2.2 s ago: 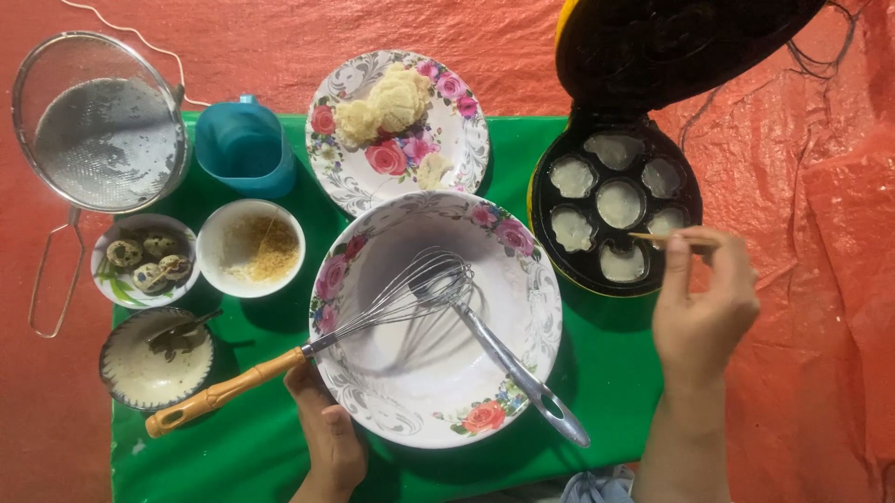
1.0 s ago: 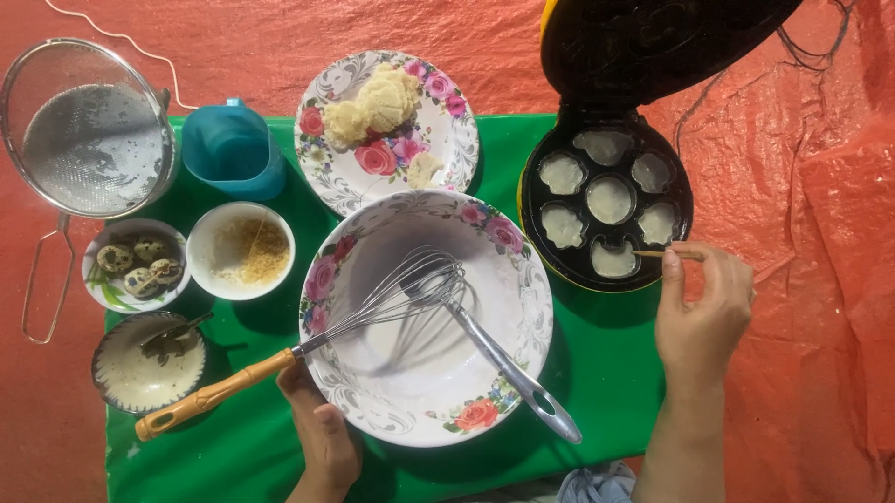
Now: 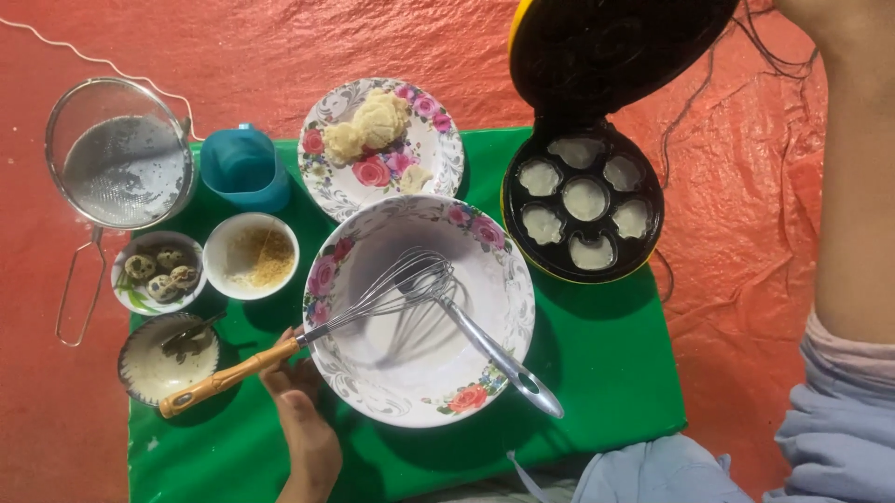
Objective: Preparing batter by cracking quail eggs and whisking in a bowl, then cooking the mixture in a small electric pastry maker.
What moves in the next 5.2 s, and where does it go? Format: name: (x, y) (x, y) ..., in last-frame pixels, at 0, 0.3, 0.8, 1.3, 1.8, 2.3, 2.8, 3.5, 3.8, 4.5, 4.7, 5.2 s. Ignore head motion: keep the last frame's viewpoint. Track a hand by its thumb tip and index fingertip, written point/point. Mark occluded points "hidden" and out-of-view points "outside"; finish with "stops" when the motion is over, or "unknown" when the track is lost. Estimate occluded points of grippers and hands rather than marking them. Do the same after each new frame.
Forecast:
wire whisk with wooden handle: (316, 333) (316, 333) (316, 333) (316, 333) (316, 333) (316, 333) (317, 346) (291, 324) (295, 321) (289, 341) stops
metal ladle: (477, 337) (477, 337) (477, 337) (477, 337) (477, 337) (477, 337) (489, 324) (510, 328) (483, 285) (507, 309) (492, 324) (479, 326)
yellow electric pastry maker with hinged lid: (601, 95) (611, 130) (625, 180) (582, 198) stops
left hand: (288, 388)/(290, 331) (289, 393)/(285, 331) (304, 399)/(293, 332) (307, 396)/(291, 336) (310, 389)/(300, 328) (289, 381)/(294, 317) (272, 365)/(310, 336) (210, 349)/(277, 318) (204, 357)/(274, 324) (208, 398)/(282, 349) (217, 406)/(285, 354) (223, 406)/(284, 355)

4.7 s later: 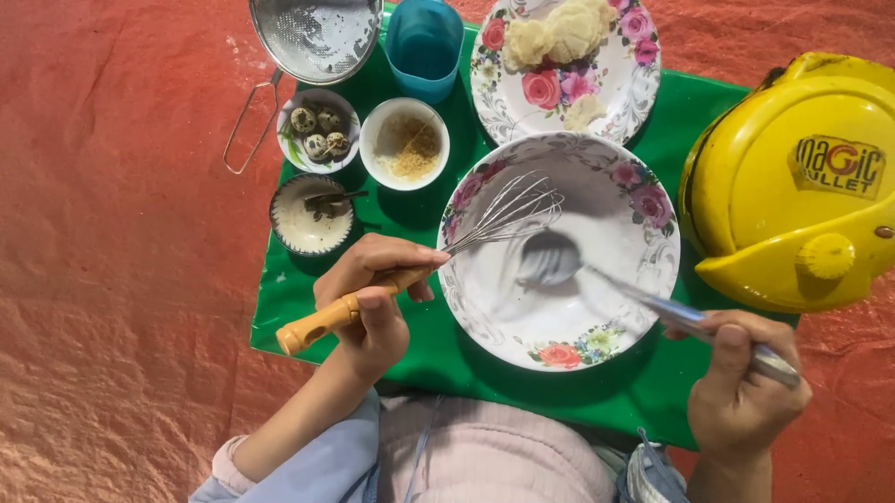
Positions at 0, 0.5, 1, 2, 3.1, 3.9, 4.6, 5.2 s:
wire whisk with wooden handle: (442, 253) (441, 255) (470, 272) (552, 328) (668, 307) (674, 309) (680, 301) (681, 295)
metal ladle: (647, 302) (630, 299) (591, 313) (527, 310) (527, 307) (527, 312) (441, 234) (448, 235)
left hand: (370, 298)/(426, 261) (375, 300)/(425, 262) (460, 299)/(478, 271) (591, 401)/(577, 314) (533, 342)/(578, 363) (548, 386)/(556, 398) (397, 225)/(391, 193) (469, 241)/(464, 209)
right hand: (727, 323)/(721, 321) (687, 323)/(684, 325) (610, 344)/(627, 331) (531, 387)/(550, 344) (705, 319)/(696, 308) (714, 316)/(702, 307) (741, 315)/(708, 298) (743, 314)/(700, 280)

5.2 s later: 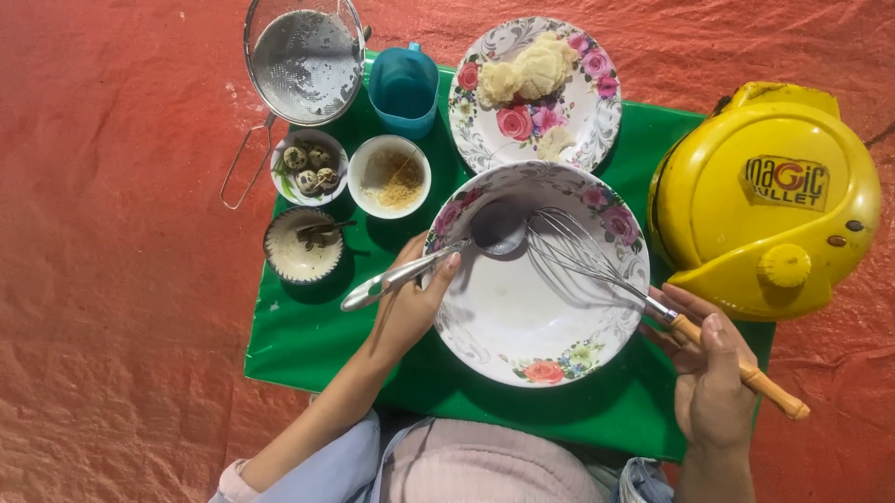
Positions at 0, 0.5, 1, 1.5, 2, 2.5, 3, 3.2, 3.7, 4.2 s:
wire whisk with wooden handle: (657, 306) (655, 309) (637, 303) (677, 338) (670, 360) (664, 366) (664, 363) (658, 363) (675, 346) (663, 369)
left hand: (457, 260)/(453, 232) (447, 257)/(445, 220) (457, 250)/(456, 200) stops
right hand: (713, 321)/(674, 291) (713, 328)/(671, 299) (696, 332)/(654, 305) (736, 356)/(724, 349) (723, 371)/(715, 368) (714, 377)/(709, 377) (719, 374)/(716, 373) (717, 369)/(711, 370) (725, 370)/(722, 367) (721, 377)/(711, 380)

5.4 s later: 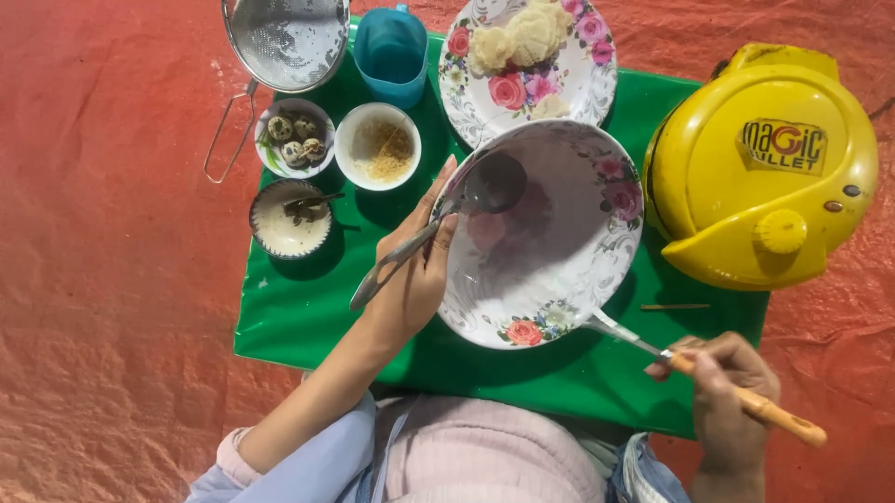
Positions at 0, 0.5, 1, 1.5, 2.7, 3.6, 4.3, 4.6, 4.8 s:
wire whisk with wooden handle: (652, 349) (667, 352) (673, 335) (666, 349) (680, 322) (671, 334) (665, 339) (692, 320) (660, 346)
right hand: (693, 366)/(687, 367) (712, 373)/(725, 376) (707, 371)/(720, 369) (711, 369)/(720, 369) (736, 349)/(739, 358) (707, 348)/(724, 355) (713, 354)/(728, 361) (712, 352)/(741, 352) (700, 363)/(717, 370)

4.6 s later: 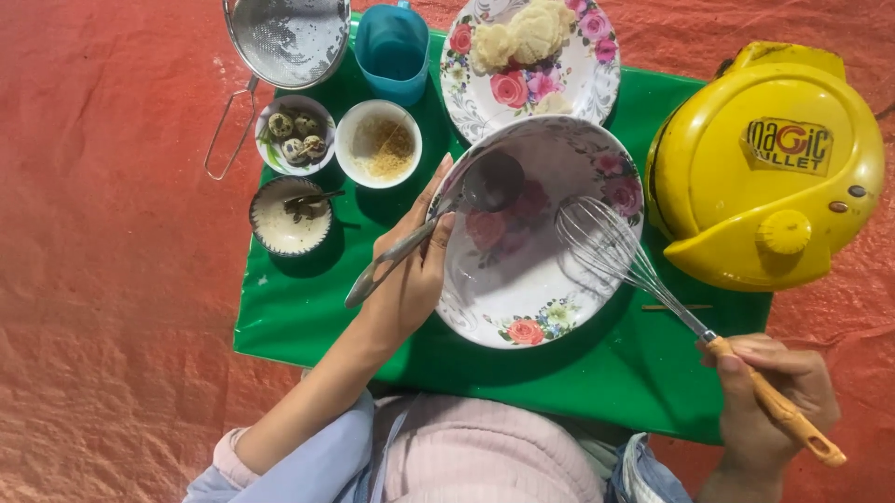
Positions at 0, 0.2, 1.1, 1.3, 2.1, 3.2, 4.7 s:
wire whisk with wooden handle: (694, 323) (661, 348) (671, 338) (679, 329) (692, 326) (656, 347) (686, 331)
right hand: (714, 356)/(743, 356) (701, 367)/(718, 374) (700, 371)/(725, 369) (704, 367)/(728, 366) (721, 357)/(749, 360) (695, 370)/(711, 370) (711, 361)/(737, 353)

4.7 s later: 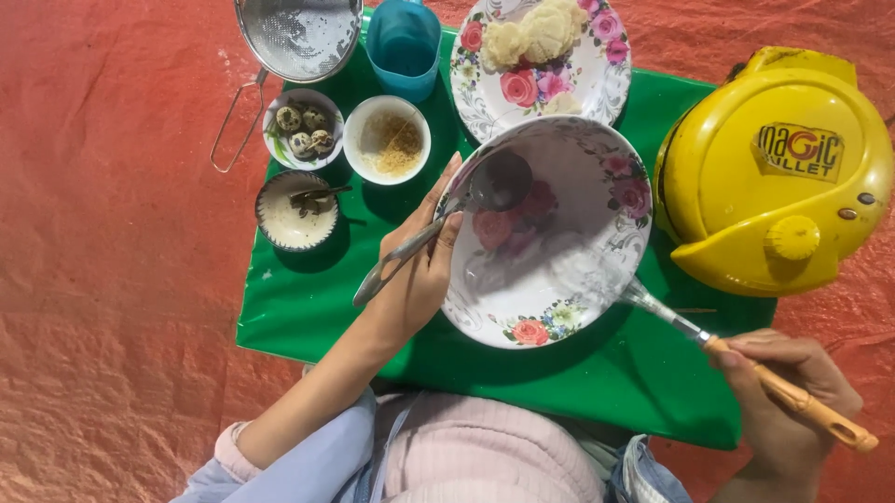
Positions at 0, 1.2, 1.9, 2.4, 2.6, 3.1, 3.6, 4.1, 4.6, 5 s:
large floral mixing bowl: (544, 232) (542, 231) (535, 260) (536, 261) (535, 264) (535, 270) (550, 279) stops
wire whisk with wooden handle: (692, 330) (676, 335) (727, 354) (702, 315) (687, 306) (671, 304) (665, 317) (659, 317) (662, 315) (664, 312)
metal ladle: (441, 221) (439, 222) (425, 233) (429, 232) (427, 238) (430, 254) (436, 269) (432, 281) (430, 275) (430, 274)
left hand: (462, 218)/(458, 161) (458, 218)/(457, 162) (440, 227)/(439, 203) (444, 231)/(444, 199) (438, 234)/(445, 191) (422, 266)/(435, 195) (428, 280)/(435, 204) (428, 288)/(444, 220) stops
right hand: (717, 361)/(743, 353) (726, 353)/(743, 359) (818, 379)/(823, 384) (781, 336)/(787, 345) (771, 333)/(763, 334) (748, 346)/(724, 328) (727, 364)/(701, 336) (703, 353)/(690, 334) (702, 351)/(686, 333) (697, 344)/(682, 329)

